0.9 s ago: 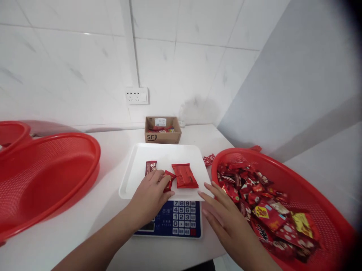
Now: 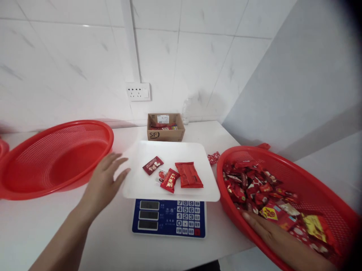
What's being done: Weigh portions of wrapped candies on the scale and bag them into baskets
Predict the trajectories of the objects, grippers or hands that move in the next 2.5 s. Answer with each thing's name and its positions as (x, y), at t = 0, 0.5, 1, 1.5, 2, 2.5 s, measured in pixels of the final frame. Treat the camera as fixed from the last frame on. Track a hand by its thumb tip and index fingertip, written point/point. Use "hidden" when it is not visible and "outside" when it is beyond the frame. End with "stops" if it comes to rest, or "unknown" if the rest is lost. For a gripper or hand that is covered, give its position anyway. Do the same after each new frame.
small bright red candy packet: (170, 180) (170, 180) (170, 180) (171, 183) (181, 191) (182, 193)
small dark red candy packet: (153, 166) (153, 166) (155, 164) (155, 168) (164, 176) (155, 176)
tiny white and red candy: (161, 178) (161, 178) hidden hidden hidden (148, 187)
empty red plastic basket: (58, 159) (63, 163) (78, 171) stops
left hand: (127, 168)/(127, 160) (115, 170)/(108, 161) (165, 191)/(166, 173) (161, 191)/(165, 177) (166, 204)/(171, 184) (144, 184)/(156, 177)
right hand: (246, 217)/(240, 211) (245, 220)/(234, 211) (220, 208)/(214, 192) (171, 204)/(166, 182) (188, 203)/(175, 193) (193, 201)/(177, 194)

